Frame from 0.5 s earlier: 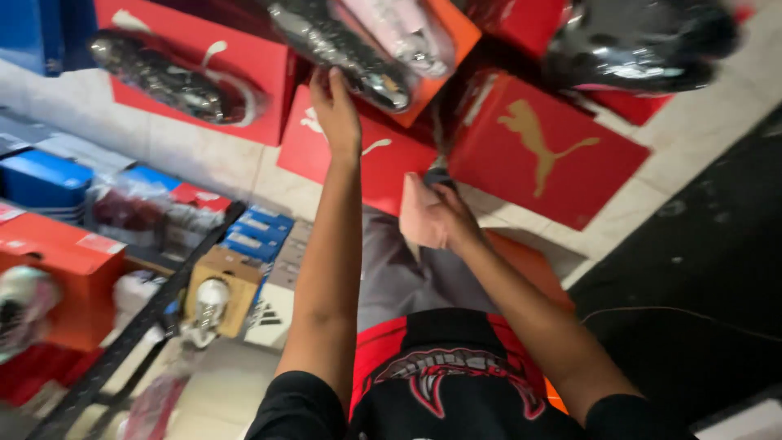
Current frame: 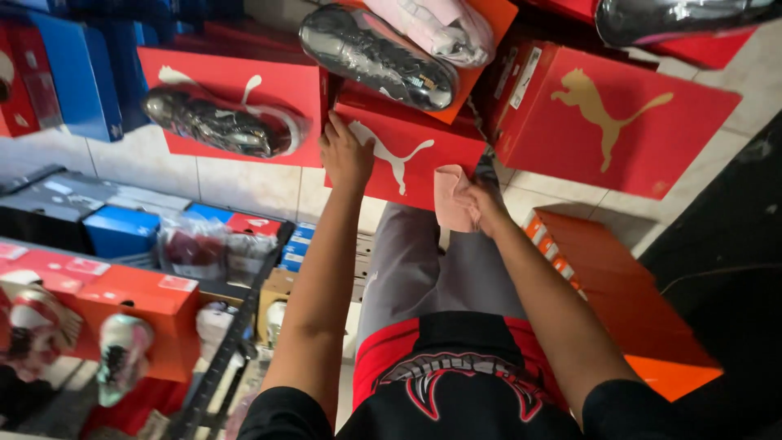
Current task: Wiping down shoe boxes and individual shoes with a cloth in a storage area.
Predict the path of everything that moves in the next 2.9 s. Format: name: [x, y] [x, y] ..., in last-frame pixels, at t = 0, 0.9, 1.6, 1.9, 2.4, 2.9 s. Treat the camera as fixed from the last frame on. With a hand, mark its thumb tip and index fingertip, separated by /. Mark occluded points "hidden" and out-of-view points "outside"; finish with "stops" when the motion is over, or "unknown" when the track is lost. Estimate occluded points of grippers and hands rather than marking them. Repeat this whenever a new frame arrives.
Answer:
red shoe box with white Puma logo: [401, 153] [418, 207] [692, 140] [688, 146] [687, 146] [681, 139]
pink cloth: [453, 198] [471, 262] [727, 201] outside [608, 123] [630, 46]
left hand: [373, 142]/[330, 113] [368, 169]/[341, 149] [634, 104]/[611, 60] [627, 103]/[602, 70] [579, 86]/[578, 70] [614, 91]/[582, 60]
right hand: [460, 187]/[463, 172] [468, 235]/[471, 233] [744, 196]/[725, 176] outside [597, 141]/[644, 86] [649, 32]/[609, 44]

